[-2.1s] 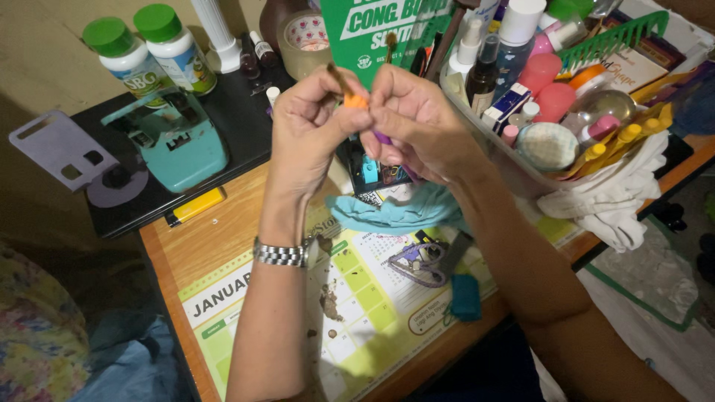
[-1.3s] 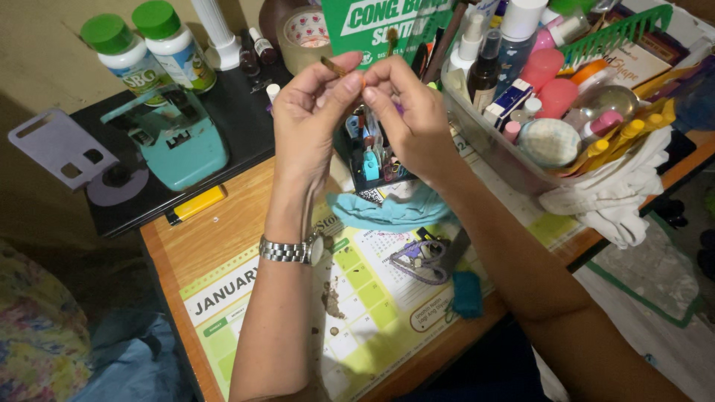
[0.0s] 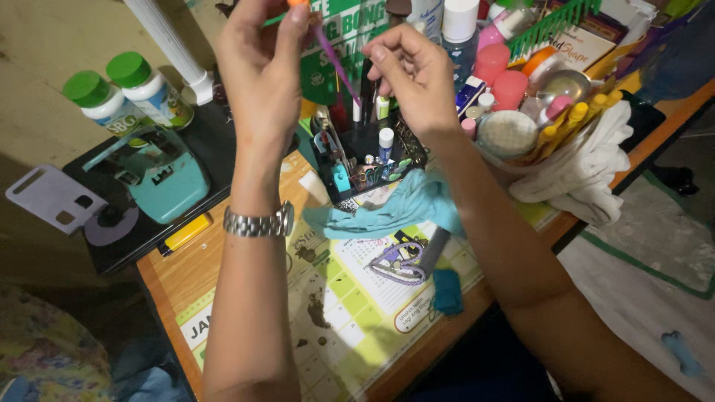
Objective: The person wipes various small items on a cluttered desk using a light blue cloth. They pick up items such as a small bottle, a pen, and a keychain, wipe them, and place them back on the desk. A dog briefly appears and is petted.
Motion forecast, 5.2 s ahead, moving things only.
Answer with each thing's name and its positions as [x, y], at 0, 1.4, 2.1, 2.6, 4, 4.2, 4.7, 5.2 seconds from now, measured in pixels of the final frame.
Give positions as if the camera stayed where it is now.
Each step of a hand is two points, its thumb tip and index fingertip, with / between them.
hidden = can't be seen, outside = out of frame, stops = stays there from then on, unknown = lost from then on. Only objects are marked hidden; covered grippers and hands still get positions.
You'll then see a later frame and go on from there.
purple pen with orange end: [325, 45] [354, 104] stops
light blue cloth: [397, 209] [390, 215] [498, 167] [494, 173] [428, 188] [431, 193] [490, 170] [497, 167]
small red and black item with yellow label: [407, 238] [407, 238] [411, 243] [414, 246] [413, 196] [418, 199] [372, 171] [359, 169]
left hand: [302, 10]/[306, 1] [324, 198]/[322, 196] [390, 236]/[403, 230] [399, 248]/[399, 240] [422, 211]/[421, 194] [417, 204]/[417, 198] [365, 173]/[361, 161] [357, 166]/[355, 162]
right hand: [375, 50]/[370, 53] [405, 200]/[412, 186] [510, 155]/[521, 154] [517, 177]/[532, 161] [458, 204]/[453, 185] [432, 214]/[438, 200] [506, 181]/[513, 173] [517, 184]/[530, 172]

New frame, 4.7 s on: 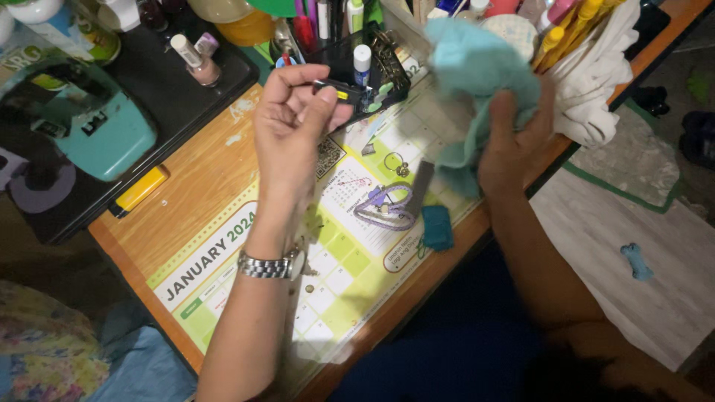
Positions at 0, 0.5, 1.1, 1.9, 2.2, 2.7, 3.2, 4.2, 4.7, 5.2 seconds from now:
light blue cloth: [478, 84] [491, 79] [486, 86] [472, 92] [470, 91] [472, 91] [466, 92] [463, 103] [465, 108] [470, 95]
small red and black item with yellow label: [340, 92] [328, 88] [390, 66] [374, 77] [374, 78] [371, 74] [368, 76] hidden hidden hidden
purple sneaker keychain: [384, 208] [384, 208] [384, 208] [384, 208] [384, 208] [384, 208] [384, 208] [401, 206] [341, 188] [341, 188]
grey strip of staples: [420, 186] [420, 186] [420, 186] [420, 186] [420, 186] [420, 186] [420, 186] [420, 186] [431, 175] [417, 135]
left hand: [330, 93]/[324, 78] [319, 84]/[316, 79] [378, 77]/[384, 53] [360, 73]/[370, 61] [363, 69]/[371, 61] [362, 62]/[371, 53] [360, 65]/[366, 52] [407, 226]/[409, 192] [432, 206]/[425, 173] [413, 168]/[404, 162]
right hand: [498, 94]/[507, 84] [511, 97]/[527, 81] [495, 102]/[506, 90] [483, 108]/[493, 94] [480, 108]/[490, 92] [480, 108]/[492, 89] [479, 110]/[489, 94] [474, 106]/[484, 97] [472, 108]/[482, 93] [486, 104]/[498, 91]

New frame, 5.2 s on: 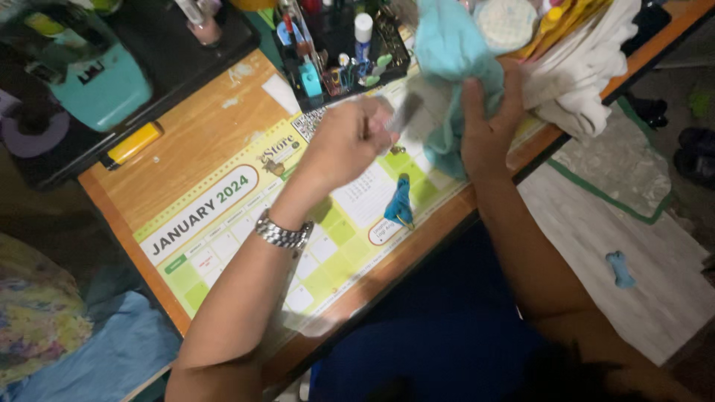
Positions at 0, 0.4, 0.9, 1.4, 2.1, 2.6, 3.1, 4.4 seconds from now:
light blue cloth: [454, 73] [458, 71] [435, 88] [430, 132] [448, 108] [450, 111] [446, 111] [439, 109]
grey strip of staples: [403, 114] [388, 85] [422, 111] [403, 101] [424, 118] [419, 104] [413, 102] [410, 99]
left hand: [392, 142]/[384, 135] [394, 117]/[384, 76] [418, 140]/[414, 82] [407, 107]/[393, 86] [408, 131]/[394, 127] [272, 48]/[269, 41] [288, 38]/[286, 40] [263, 18]/[265, 19]
right hand: [469, 83]/[482, 71] [470, 91]/[482, 67] [442, 93]/[449, 77] [415, 128]/[426, 110] [458, 103]/[470, 82] [446, 103]/[459, 90] [438, 101]/[450, 94] [435, 98]/[446, 91]

